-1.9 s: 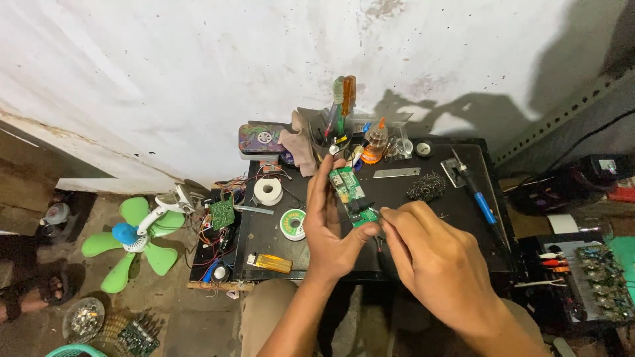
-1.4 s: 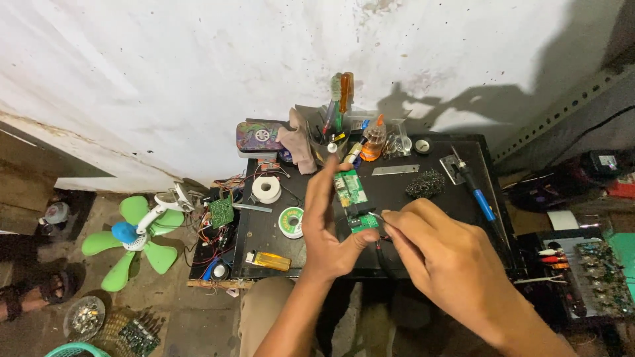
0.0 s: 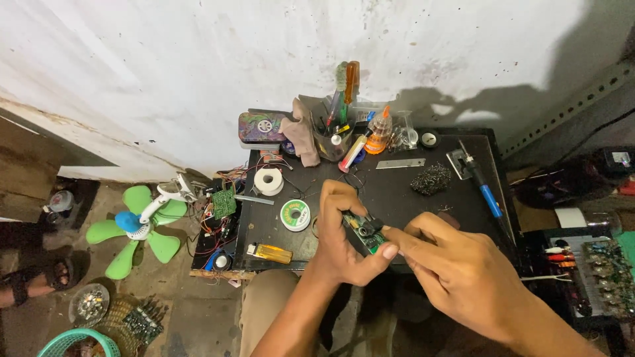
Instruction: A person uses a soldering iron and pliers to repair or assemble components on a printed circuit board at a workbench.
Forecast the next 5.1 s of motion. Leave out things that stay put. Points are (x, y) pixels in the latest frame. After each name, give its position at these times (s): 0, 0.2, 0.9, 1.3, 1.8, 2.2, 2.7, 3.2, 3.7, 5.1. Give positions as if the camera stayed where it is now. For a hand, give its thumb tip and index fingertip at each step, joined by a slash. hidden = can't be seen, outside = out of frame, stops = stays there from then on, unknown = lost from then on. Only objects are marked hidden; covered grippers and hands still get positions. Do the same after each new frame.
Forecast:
small green circuit board: (364, 231) (365, 232) (353, 210) (339, 196) (342, 196) (343, 196) (346, 201) (347, 191) (362, 207) (367, 216)
metal tweezers: hidden hidden (387, 229) (388, 216) (372, 217) (365, 218) (372, 223) (392, 227) (412, 231) (416, 249)
left hand: (389, 242)/(360, 213) (390, 245)/(361, 214) (375, 217)/(352, 186) (318, 201)/(351, 183) (309, 198)/(358, 185) (312, 200)/(360, 182) (321, 215)/(357, 184) (310, 198)/(377, 176) (340, 234)/(370, 184) (366, 264)/(388, 194)
right hand: (411, 247)/(384, 230) (411, 249)/(385, 234) (399, 240)/(383, 217) (406, 233)/(391, 214) (389, 230)/(380, 224) (380, 231)/(371, 220) (387, 236)/(377, 227) (385, 226)/(380, 210) (388, 212)/(384, 204) (387, 221)/(386, 215)

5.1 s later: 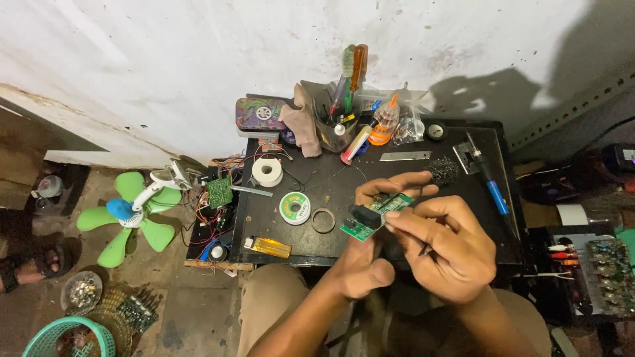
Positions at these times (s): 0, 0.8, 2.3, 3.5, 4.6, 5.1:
small green circuit board: (375, 216) (375, 212) (392, 182) (393, 188) (385, 191) (390, 187)
metal tweezers: (425, 251) (403, 256) (441, 191) (421, 211) stops
blue-handled soldering iron: (488, 178) (488, 178) hidden (487, 181) (457, 242) (457, 248)
left hand: (378, 274)/(399, 193) (364, 269)/(414, 192) (389, 193)/(396, 199) (384, 194)/(383, 197) (376, 186)/(364, 204) (379, 183)/(370, 198)
right hand: (394, 221)/(394, 215) (395, 224)/(383, 215) (411, 193)/(412, 187) (516, 189)/(488, 188) (437, 225)/(437, 214) (435, 229)/(436, 222)

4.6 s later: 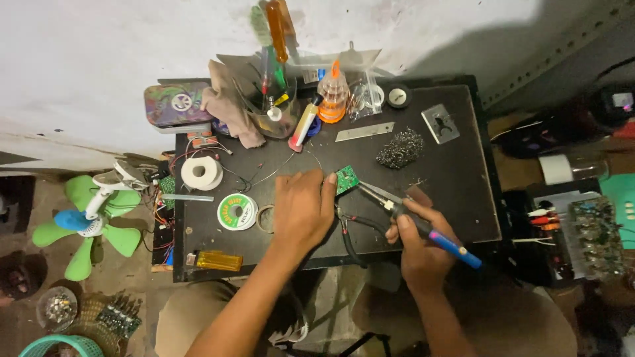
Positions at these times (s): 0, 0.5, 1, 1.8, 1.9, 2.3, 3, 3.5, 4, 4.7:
blue-handled soldering iron: (429, 232) (423, 229) (421, 228) (420, 229) (421, 229) (422, 230) (422, 228) (434, 206) stops
right hand: (404, 216)/(404, 203) (402, 222)/(404, 212) (399, 222)/(401, 211) (399, 222)/(400, 212) (400, 223)/(401, 212) (402, 221)/(402, 213) (403, 219)/(402, 210) (421, 193)/(410, 202) (423, 189)/(413, 201) (418, 189)/(410, 205)

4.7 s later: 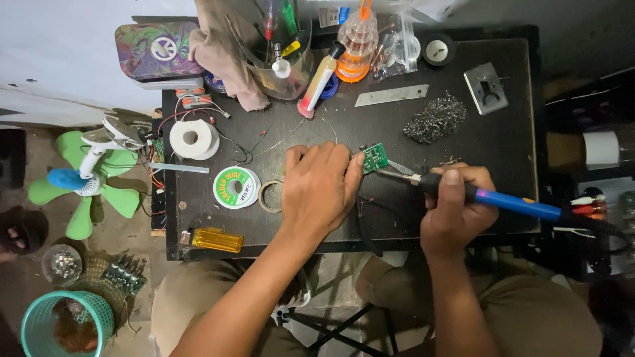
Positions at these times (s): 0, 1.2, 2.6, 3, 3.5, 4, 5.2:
blue-handled soldering iron: (474, 194) (442, 245) (417, 246) (419, 246) (430, 243) (478, 214) (473, 211)
right hand: (453, 170)/(440, 188) (421, 217)/(421, 202) (398, 216)/(399, 202) (401, 216)/(399, 201) (411, 214)/(407, 203) (459, 188)/(438, 192) (454, 189)/(433, 186)

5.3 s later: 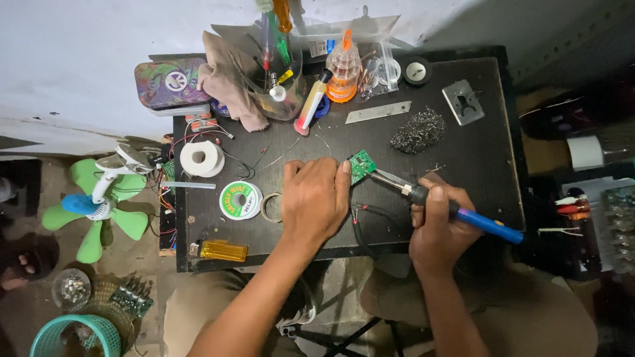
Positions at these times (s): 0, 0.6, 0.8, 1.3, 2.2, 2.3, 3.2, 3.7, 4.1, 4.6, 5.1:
blue-handled soldering iron: (455, 211) (444, 211) (443, 211) (443, 211) (443, 213) (441, 212) (443, 213) (441, 212) (442, 214) (423, 229) (418, 231)
right hand: (435, 192)/(418, 189) (424, 193)/(412, 183) (423, 192)/(412, 183) (422, 192)/(413, 183) (422, 192)/(412, 183) (419, 192)/(409, 183) (421, 193)/(411, 184) (419, 193)/(410, 183) (420, 196)/(412, 187) (403, 206)/(401, 193) (395, 209)/(394, 195)

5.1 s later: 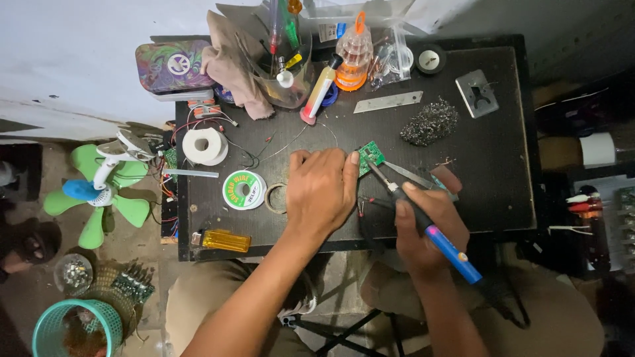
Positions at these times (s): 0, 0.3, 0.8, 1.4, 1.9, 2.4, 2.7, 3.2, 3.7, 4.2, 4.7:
blue-handled soldering iron: (429, 226) (428, 226) (430, 226) (433, 224) (429, 225) (428, 226) (427, 226) (428, 226) (429, 227) (431, 228) (450, 235)
right hand: (405, 203)/(405, 188) (403, 202)/(404, 189) (408, 202)/(408, 189) (411, 201)/(410, 188) (405, 202)/(405, 189) (407, 200)/(407, 186) (405, 201)/(405, 189) (405, 202)/(406, 188) (409, 203)/(408, 188) (412, 204)/(410, 192) (434, 211)/(433, 195)

